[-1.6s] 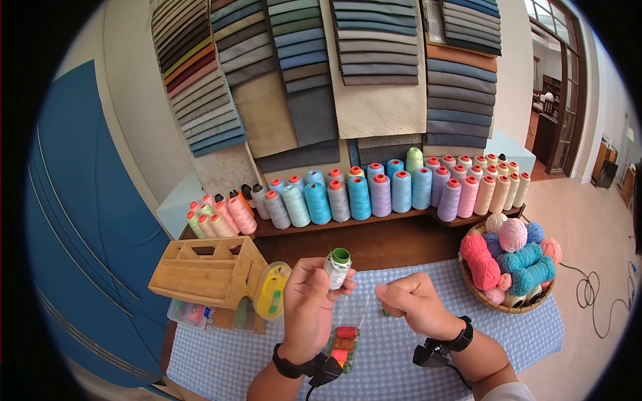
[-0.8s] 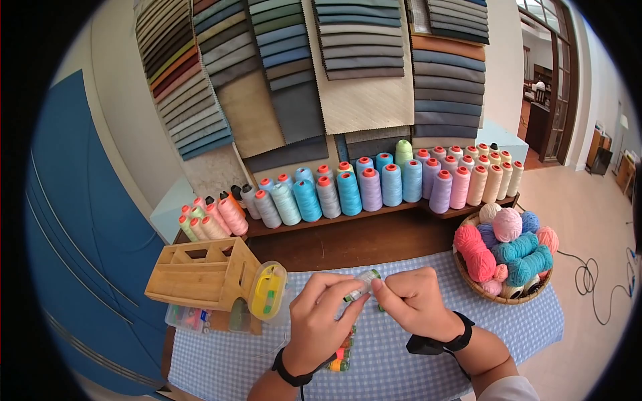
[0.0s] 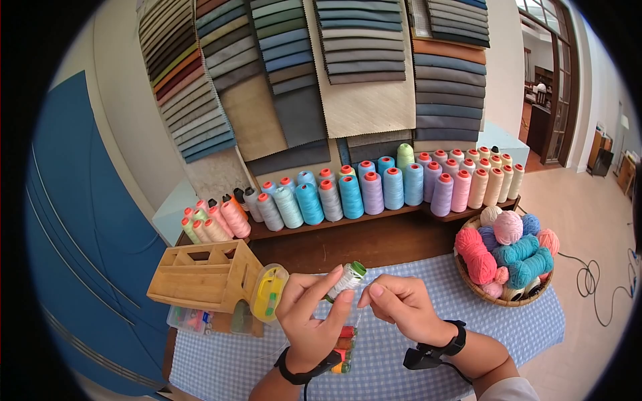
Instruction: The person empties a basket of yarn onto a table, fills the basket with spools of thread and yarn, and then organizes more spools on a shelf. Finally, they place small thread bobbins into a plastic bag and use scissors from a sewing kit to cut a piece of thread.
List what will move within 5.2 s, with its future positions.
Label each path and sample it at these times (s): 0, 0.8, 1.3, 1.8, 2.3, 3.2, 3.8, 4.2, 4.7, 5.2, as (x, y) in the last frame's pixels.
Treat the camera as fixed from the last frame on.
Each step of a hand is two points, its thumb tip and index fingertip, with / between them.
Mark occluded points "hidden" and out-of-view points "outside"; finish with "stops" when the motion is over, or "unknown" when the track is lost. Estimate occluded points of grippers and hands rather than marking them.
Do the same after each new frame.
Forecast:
small white thread spool: (346, 282) (358, 284) (352, 286) (343, 279) (351, 282) (358, 287) (361, 297) (358, 290) (356, 286) (365, 288)
left hand: (349, 292)/(338, 269) (349, 291)/(343, 269) (351, 291)/(350, 277) (331, 277)/(345, 271) (347, 287)/(349, 269) (351, 290)/(356, 276) (342, 285)/(369, 296) (338, 280)/(366, 286) (339, 283)/(361, 278) (352, 290)/(361, 275)
right hand: (371, 287)/(361, 308) (365, 297)/(361, 319) (361, 301)/(361, 316) (360, 304)/(368, 285) (361, 299)/(367, 293) (371, 294)/(380, 290) (368, 296)/(383, 270) (370, 303)/(378, 263) (366, 307)/(372, 263) (363, 310)/(365, 263)

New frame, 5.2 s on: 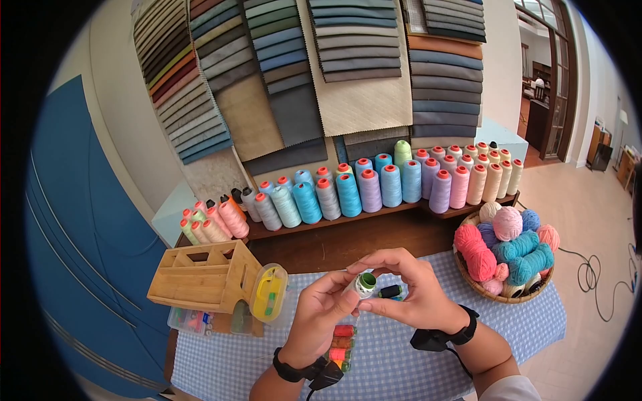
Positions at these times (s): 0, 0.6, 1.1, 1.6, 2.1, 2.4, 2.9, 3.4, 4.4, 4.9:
small white thread spool: (362, 287) (359, 289) (358, 292) (350, 284) (344, 278) (349, 281) (376, 271) (392, 268) (425, 288) (407, 306)
clear plastic bag of thread spools: (342, 341) (342, 341) (342, 341) (342, 341) (342, 341) (342, 341) (342, 341) (351, 343) (333, 284) (316, 293)
left hand: (349, 289)/(358, 274) (343, 287)/(359, 272) (338, 284)/(365, 281) (330, 279)/(356, 279) (316, 272)/(350, 266) (325, 274)/(350, 261) (341, 307)/(320, 289) (364, 334)/(342, 314) (330, 297)/(310, 258) (324, 305)/(313, 270)
right hand: (360, 309)/(361, 262) (365, 302)/(364, 264) (366, 302)/(366, 266) (363, 307)/(363, 256) (361, 306)/(360, 256) (357, 305)/(350, 266) (381, 291)/(384, 247) (400, 290)/(403, 244) (429, 312)/(429, 256) (413, 331)/(411, 304)

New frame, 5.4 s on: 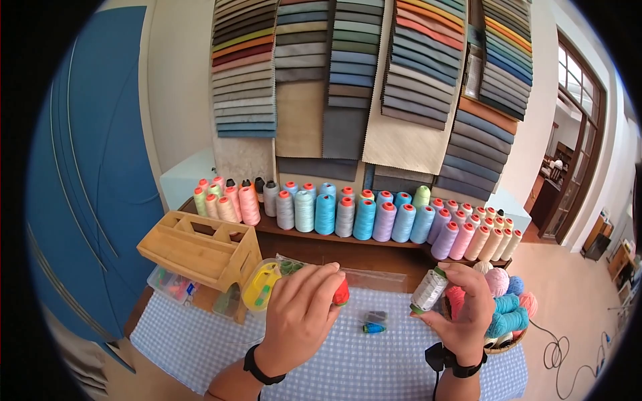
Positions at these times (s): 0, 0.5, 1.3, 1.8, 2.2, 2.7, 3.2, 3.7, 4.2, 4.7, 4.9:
small white thread spool: (428, 291) (412, 295) (396, 303) (377, 307) (376, 301) (384, 312) (383, 310) (385, 303) (386, 322) (382, 313) (384, 307)
clear plastic bag of thread spools: (343, 290) (345, 289) (349, 292) (349, 292) (355, 296) (362, 304) stops
left hand: (332, 307)/(341, 276) (333, 307)/(340, 277) (336, 310)/(345, 281) (339, 312)/(345, 282) (342, 315)/(351, 287) (356, 322)/(366, 297) (357, 318)/(366, 299) (355, 323)/(365, 299) (355, 325)/(365, 300) (348, 320)/(357, 293) (353, 319)/(363, 299)
right hand: (414, 309)/(445, 272) (411, 314)/(421, 278) (400, 336)/(411, 306) (398, 340)/(411, 321) (393, 342)/(414, 313) (391, 349)/(412, 315) (392, 344)/(402, 308) (397, 344)/(423, 327) (399, 351)/(419, 321) (400, 357)/(406, 319) (395, 350)/(401, 309)

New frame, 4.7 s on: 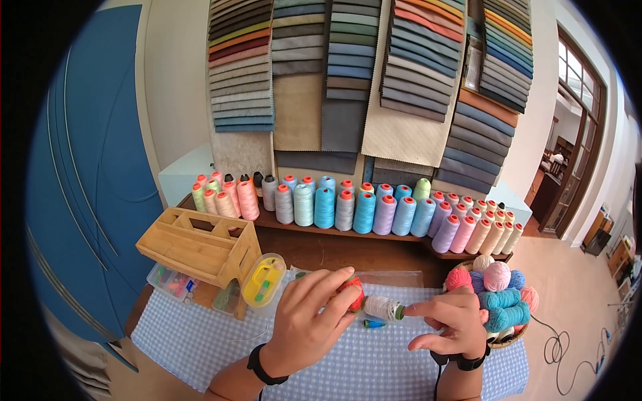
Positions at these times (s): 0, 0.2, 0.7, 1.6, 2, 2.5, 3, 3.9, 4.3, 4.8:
small white thread spool: (383, 308) (385, 302) (388, 311) (395, 308) (394, 296) (395, 299) (393, 295) (395, 307) (390, 300) (391, 296)
clear plastic bag of thread spools: (359, 294) (361, 297) (363, 298) (370, 305) (369, 301) (372, 299) (367, 298) stops
left hand: (349, 315)/(357, 288) (353, 315)/(363, 294) (356, 315)/(366, 298) (365, 322)/(398, 318) (364, 320)/(391, 310) (370, 322)/(381, 298) (366, 319)/(373, 297) stops
right hand: (401, 353)/(407, 314) (396, 346)/(403, 304) (392, 352)/(404, 320) (394, 350)/(405, 313) (412, 339)/(417, 300) (405, 321)/(420, 301) (404, 322)/(416, 307) (400, 343)/(413, 316) (395, 342)/(408, 311) (398, 337)/(409, 310)

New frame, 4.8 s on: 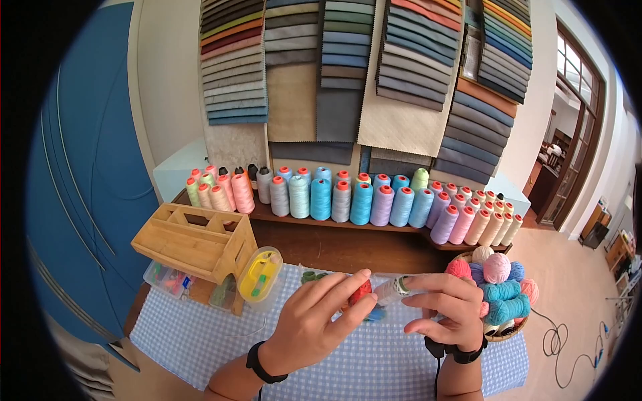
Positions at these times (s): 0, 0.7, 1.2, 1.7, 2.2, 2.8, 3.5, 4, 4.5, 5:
small white thread spool: (390, 291) (392, 291) (381, 283) (378, 286) (379, 288) (377, 296) (369, 291) (366, 311) (328, 277) (349, 303)
clear plastic bag of thread spools: (362, 293) (362, 293) (360, 289) (358, 289) (360, 293) (364, 300) (355, 297) (355, 329) (333, 280) (353, 300)
left hand: (363, 313)/(373, 295) (359, 317)/(373, 296) (358, 316)/(362, 292) (357, 314)/(361, 295) (362, 315)/(365, 295) (363, 321)/(370, 274) (362, 317)/(359, 265) (370, 309)/(383, 298) (333, 279)/(341, 263) (361, 316)/(359, 291)
right hand: (398, 332)/(410, 305) (401, 327)/(407, 295) (392, 325)/(408, 307) (391, 317)/(402, 305) (394, 313)/(409, 305) (389, 322)/(406, 310) (394, 308)/(414, 303) (385, 302)/(399, 294) (378, 303)/(376, 296) (379, 307)/(375, 293)

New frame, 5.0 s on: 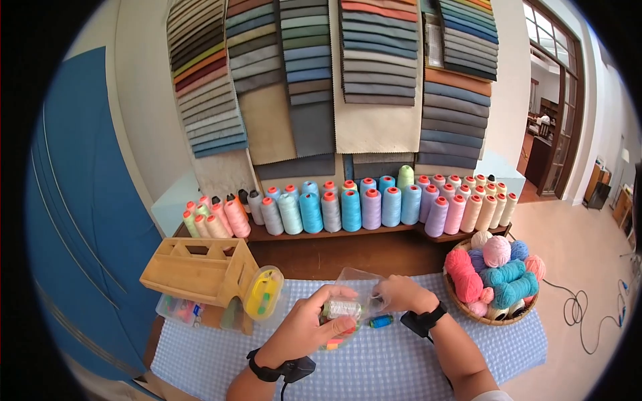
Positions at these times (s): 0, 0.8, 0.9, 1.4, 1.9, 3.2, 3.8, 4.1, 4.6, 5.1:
small white thread spool: (343, 309) (346, 319) (347, 319) (348, 319) (344, 318) (346, 316) (339, 305) (328, 286) (283, 289) (282, 292)
clear plastic bag of thread spools: (346, 306) (352, 314) (353, 314) (352, 315) (349, 314) (345, 314) (336, 305) (325, 287) (293, 293) (280, 292)
small black thread spool: (378, 300) (403, 294) (391, 300) (372, 301) (364, 299) (348, 301) (336, 289) (322, 274) (273, 283) (270, 288)
small blue thread spool: (381, 321) (381, 321) (381, 321) (381, 321) (381, 321) (381, 321) (378, 317) (390, 274) (387, 278) (367, 305)
left hand: (355, 320)/(351, 296) (370, 338)/(356, 297) (370, 339)/(356, 297) (370, 336)/(355, 296) (366, 334)/(353, 294) (353, 310)/(350, 293) (338, 295)/(331, 281) (326, 281)/(317, 271) (275, 282)/(261, 269) (353, 316)/(349, 283)
right hand: (383, 308)/(378, 296) (406, 308)/(415, 272) (394, 314)/(403, 282) (382, 324)/(395, 303) (381, 325)/(397, 313) (385, 314)/(395, 293) (387, 326)/(379, 310) (389, 286)/(392, 266) (387, 291)/(391, 271) (367, 321)/(363, 291)

